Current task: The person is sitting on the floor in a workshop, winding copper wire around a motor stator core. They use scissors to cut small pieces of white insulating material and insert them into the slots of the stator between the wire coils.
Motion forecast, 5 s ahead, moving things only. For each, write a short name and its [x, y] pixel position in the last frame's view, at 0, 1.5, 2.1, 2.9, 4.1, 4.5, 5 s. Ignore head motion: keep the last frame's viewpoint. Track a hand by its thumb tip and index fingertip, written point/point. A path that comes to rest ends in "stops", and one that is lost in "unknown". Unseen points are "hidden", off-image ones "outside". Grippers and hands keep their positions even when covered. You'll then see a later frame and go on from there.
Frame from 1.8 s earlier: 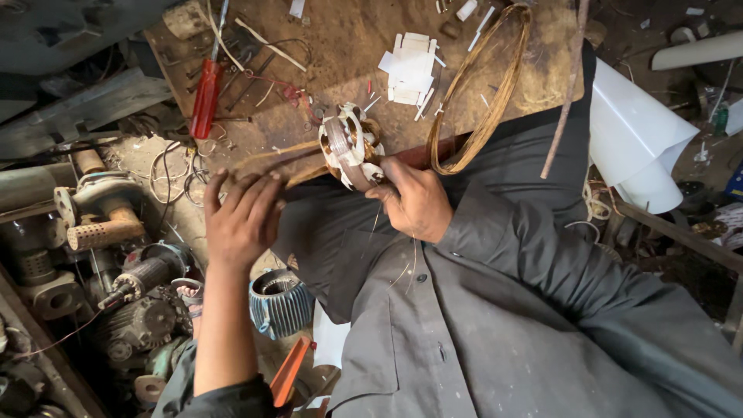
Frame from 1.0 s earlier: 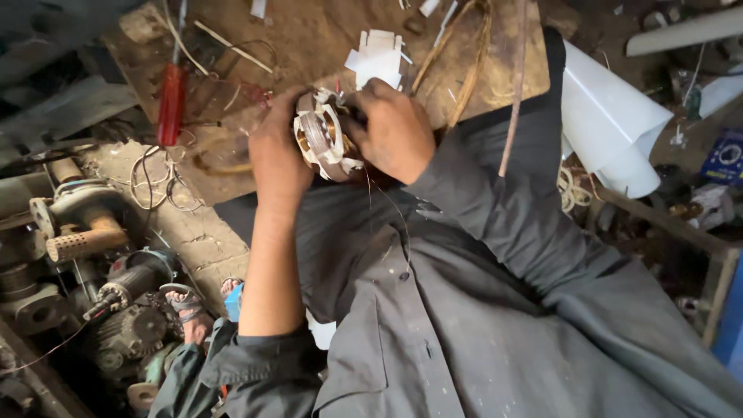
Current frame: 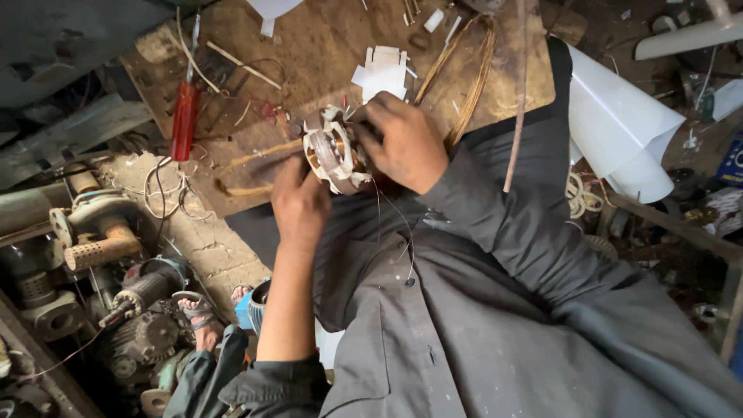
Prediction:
copper wire coil: [255, 170] [265, 180] [256, 182] [375, 164] [353, 145] stops
left hand: [320, 178]/[323, 165] [324, 183]/[332, 167] [298, 196]/[305, 171] [320, 148]/[316, 129] [329, 149]/[322, 139] [324, 147]/[314, 131] [326, 140]/[317, 130]
right hand: [356, 129]/[363, 113] [368, 146]/[354, 122] [370, 156]/[353, 137] [349, 153]/[334, 137] [365, 135]/[352, 113] [364, 130]/[355, 113] [368, 131]/[350, 108]

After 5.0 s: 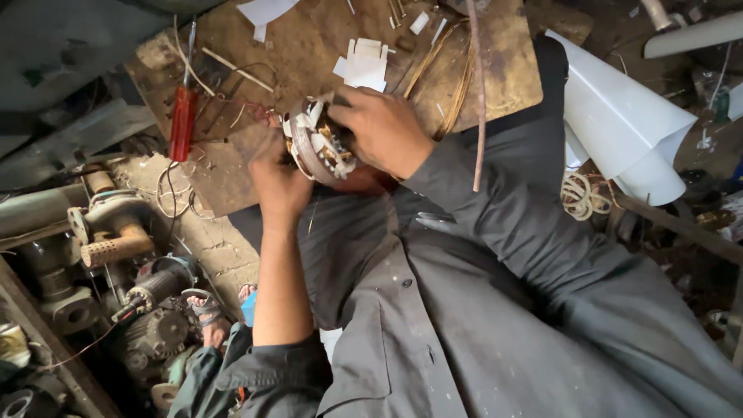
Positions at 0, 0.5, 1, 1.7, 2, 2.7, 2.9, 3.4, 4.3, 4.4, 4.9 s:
motor stator with white insulation: [318, 144] [313, 144] [316, 140] [317, 154] [318, 159] [322, 162] [321, 164] [321, 163] [324, 173] [321, 169] [318, 158]
copper wire coil: [333, 144] [328, 138] [331, 146] [332, 148] [335, 157] [327, 155] [328, 155] [329, 156] [332, 167] [329, 165] [278, 154]
left hand: [310, 144]/[301, 134] [305, 151]/[294, 132] [328, 142]/[296, 89] [309, 139]/[294, 105] [313, 142]/[297, 116] [308, 175]/[307, 156] [309, 180]/[310, 164] [306, 178]/[312, 175] [317, 181]/[314, 164] [317, 182]/[315, 160] [312, 187]/[310, 169]
right hand: [351, 134]/[332, 111] [347, 133]/[331, 109] [349, 134]/[335, 105] [341, 138]/[335, 116] [336, 131]/[338, 113] [364, 159]/[356, 148] [352, 164]/[348, 156] [356, 155]/[336, 145] [357, 168]/[354, 152] [358, 164]/[348, 146] [358, 162]/[348, 149]

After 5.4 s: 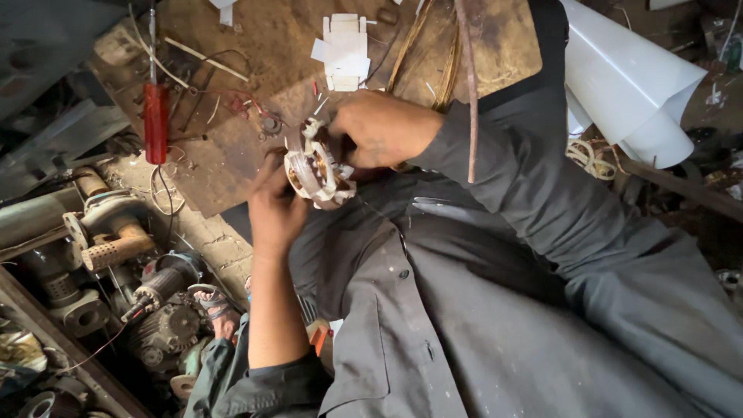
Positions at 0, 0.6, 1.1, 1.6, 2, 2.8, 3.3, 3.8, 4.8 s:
motor stator with white insulation: [318, 167] [316, 168] [316, 168] [330, 162] [336, 150] [335, 144] [328, 152] [324, 136] [310, 131]
copper wire coil: [288, 164] [269, 160] [267, 156] [303, 185] [307, 158] [309, 144] [299, 149] [308, 148] [291, 135]
left hand: [307, 185]/[305, 167] [304, 197]/[313, 179] [301, 197]/[307, 179] [295, 205]/[283, 165] [312, 174]/[249, 151] [322, 156]/[248, 136] [312, 158]/[245, 132] [299, 149]/[281, 143] [300, 137]/[277, 118]
right hand: [359, 160]/[350, 145] [353, 154]/[345, 148] [353, 162]/[337, 153] [370, 171]/[363, 156] [375, 162]/[350, 150] [346, 151]/[342, 148] [331, 146]/[327, 149] [350, 125]/[345, 112] [322, 125]/[314, 109]

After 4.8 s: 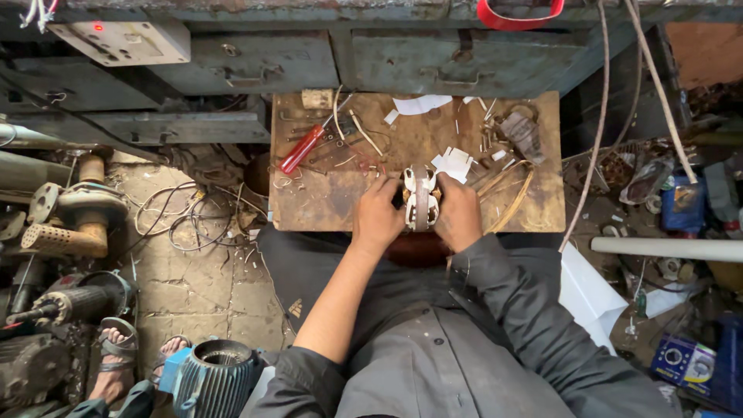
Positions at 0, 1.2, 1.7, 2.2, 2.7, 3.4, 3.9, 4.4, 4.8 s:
copper wire coil: [404, 195] [404, 192] [405, 203] [404, 197] [436, 196] [436, 196] [441, 195] stops
left hand: [406, 200]/[400, 181] [407, 191]/[407, 161] [403, 207]/[403, 191] [401, 205]/[398, 193] [399, 201]/[395, 197] [395, 201]/[391, 186] [401, 197]/[396, 184] [407, 193]/[403, 174] [406, 195]/[405, 170]
right hand: [432, 198]/[435, 187] [438, 198]/[435, 182] [435, 209]/[433, 188] [436, 214]/[436, 194] [436, 211]/[438, 200] [435, 195]/[432, 186] [432, 199]/[431, 186] [431, 205]/[434, 188] [435, 207]/[437, 185]

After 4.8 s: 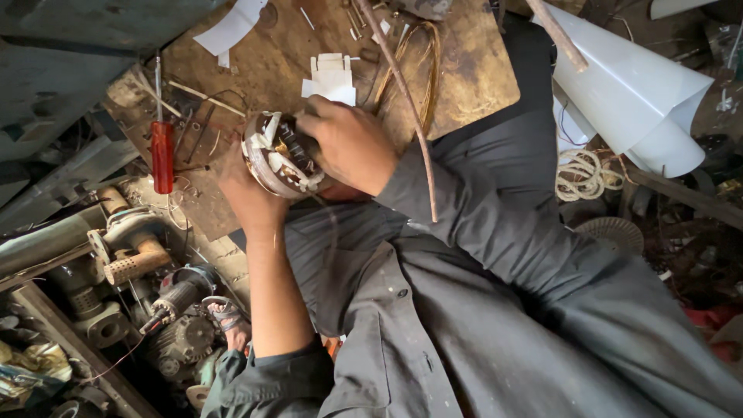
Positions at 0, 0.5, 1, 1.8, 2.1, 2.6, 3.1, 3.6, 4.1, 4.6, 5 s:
motor stator with white insulation: [282, 154] [288, 149] [289, 155] [283, 155] [283, 158] [288, 158] [295, 152] [288, 126] stops
copper wire coil: [289, 149] [298, 144] [305, 152] [295, 151] [295, 156] [297, 157] [305, 151] [286, 136] stops
large dark metal scissors: hidden hidden hidden hidden hidden hidden [424, 235] [424, 235] [424, 235] [424, 235] [446, 217]
white insulation paper strip: [327, 92] [327, 92] [327, 92] [327, 92] [327, 92] [327, 92] [327, 92] [327, 92] [299, 84] [286, 124] [345, 285]
left hand: [280, 152]/[258, 125] [283, 149]/[261, 129] [296, 152]/[267, 111] [290, 146]/[260, 115] [292, 154]/[261, 114] [290, 153]/[261, 117] [283, 150]/[253, 112] [208, 188]/[173, 174] [251, 275]/[227, 281] [244, 263]/[217, 257] [326, 263]/[323, 239]
right hand: [317, 150]/[302, 123] [321, 139]/[309, 121] [326, 147]/[310, 121] [314, 137]/[307, 118] [319, 151]/[311, 113] [307, 134]/[304, 113] [418, 231]/[411, 223] [449, 221]/[441, 218] [314, 109]/[296, 78] [295, 139]/[282, 127] [344, 316]/[321, 335]

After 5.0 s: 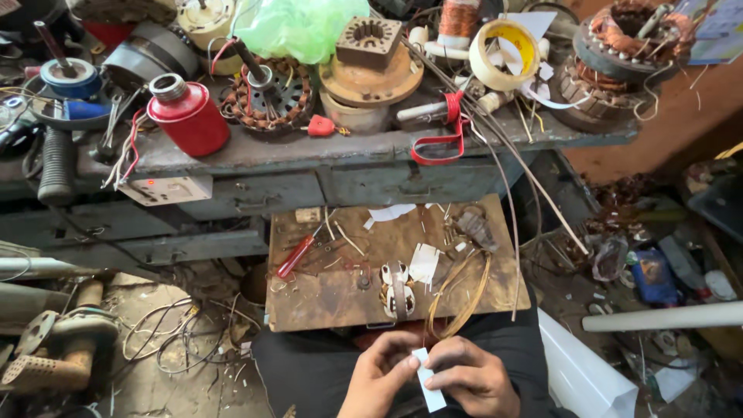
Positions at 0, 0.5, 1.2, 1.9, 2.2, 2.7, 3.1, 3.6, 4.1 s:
large dark metal scissors: [475, 395] [483, 400] outside [389, 380] [360, 375] [371, 368] [381, 373] [393, 361] [389, 360]
white insulation paper strip: [428, 380] [399, 353] [351, 305] [310, 270] [316, 311] [323, 310] [341, 331] [320, 280] [310, 301]
left hand: [414, 362]/[415, 345] [381, 362]/[384, 348] [336, 329]/[335, 324] [289, 300]/[283, 289] [295, 337]/[290, 327] [306, 330]/[302, 322] [315, 332]/[311, 339] [309, 298]/[310, 290] [318, 323]/[315, 331]
right hand: [439, 388]/[431, 384] [511, 417]/[490, 400] outside/[525, 401] outside/[375, 384] outside/[344, 380] outside/[355, 373] [380, 416]/[367, 373] [396, 412]/[380, 367] [391, 408]/[377, 365]

